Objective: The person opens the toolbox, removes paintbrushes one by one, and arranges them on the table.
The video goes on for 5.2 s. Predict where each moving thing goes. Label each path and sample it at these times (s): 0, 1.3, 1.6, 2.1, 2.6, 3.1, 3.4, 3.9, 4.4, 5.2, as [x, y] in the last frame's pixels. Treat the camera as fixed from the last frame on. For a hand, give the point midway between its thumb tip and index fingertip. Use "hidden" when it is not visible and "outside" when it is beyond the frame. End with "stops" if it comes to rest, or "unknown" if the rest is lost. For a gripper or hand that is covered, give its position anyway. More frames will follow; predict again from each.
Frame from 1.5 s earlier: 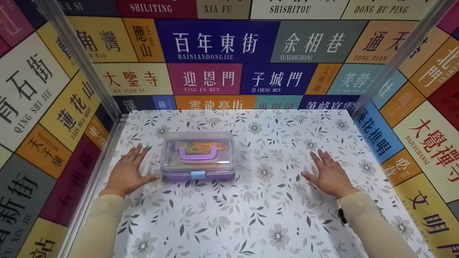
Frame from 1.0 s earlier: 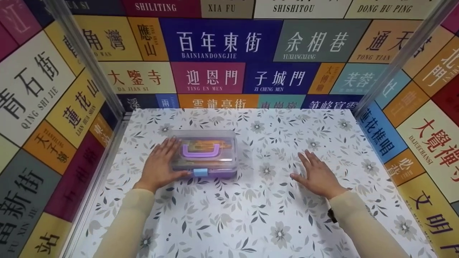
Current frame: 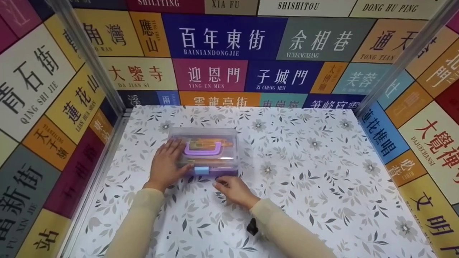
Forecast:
right hand: [220, 179] [208, 170] [208, 170] [208, 169] [208, 168] [207, 170] [208, 173] [221, 180] [246, 159] [238, 152]

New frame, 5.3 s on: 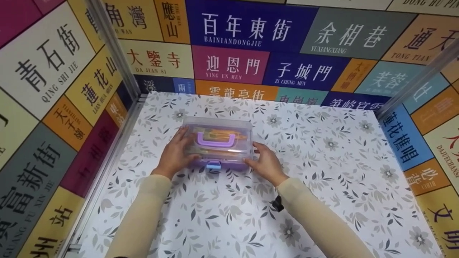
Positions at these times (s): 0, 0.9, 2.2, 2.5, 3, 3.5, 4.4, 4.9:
left hand: [201, 142] [201, 138] [202, 133] [198, 129] [189, 138] [194, 146] stops
right hand: [253, 147] [253, 144] [254, 142] [255, 139] [256, 135] [256, 132] [258, 120] [258, 109]

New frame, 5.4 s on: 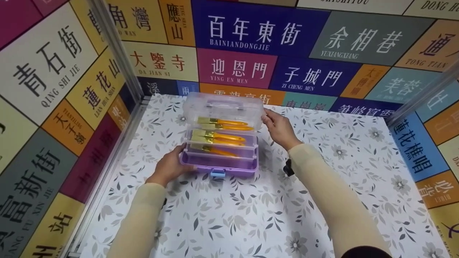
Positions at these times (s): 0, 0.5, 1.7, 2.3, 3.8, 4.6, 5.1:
right hand: [265, 108] [265, 111] [261, 117] [260, 119] [275, 128] [272, 139] [255, 137]

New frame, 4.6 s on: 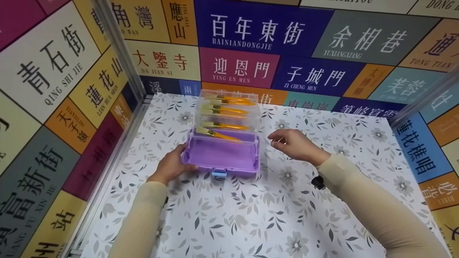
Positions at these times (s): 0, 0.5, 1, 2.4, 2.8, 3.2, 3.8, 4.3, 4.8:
wide orange-handled paintbrush: [218, 135] [218, 135] [218, 135] [216, 138] [217, 137] [218, 136] [227, 129] [263, 144] [292, 151]
right hand: [274, 138] [257, 136] [236, 132] [227, 137] [225, 135] [228, 134] [239, 129] [273, 144] [304, 154]

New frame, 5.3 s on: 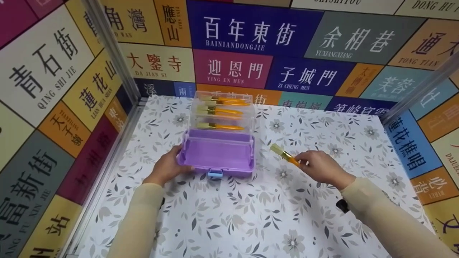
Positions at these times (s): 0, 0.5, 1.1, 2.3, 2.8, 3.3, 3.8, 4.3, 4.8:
wide orange-handled paintbrush: [289, 158] [287, 156] [275, 156] [265, 157] [264, 164] stops
right hand: [301, 159] [298, 156] [284, 154] [275, 160] [283, 157] [292, 157] [291, 156] [280, 152] [253, 139]

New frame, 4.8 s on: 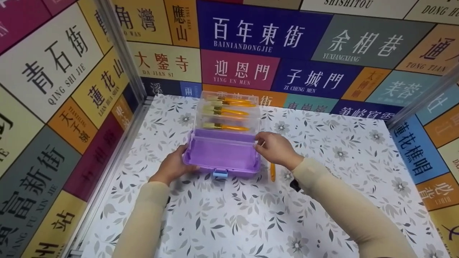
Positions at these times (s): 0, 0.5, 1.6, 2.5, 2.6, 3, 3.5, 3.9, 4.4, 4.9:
narrow orange-handled paintbrush: [225, 127] [225, 127] [222, 138] [223, 140] [223, 140] [223, 139] [223, 137] [225, 135] [236, 135] [265, 149]
right hand: [259, 140] [235, 131] [230, 137] [232, 138] [232, 139] [231, 137] [232, 136] [233, 134] [247, 133] [275, 149]

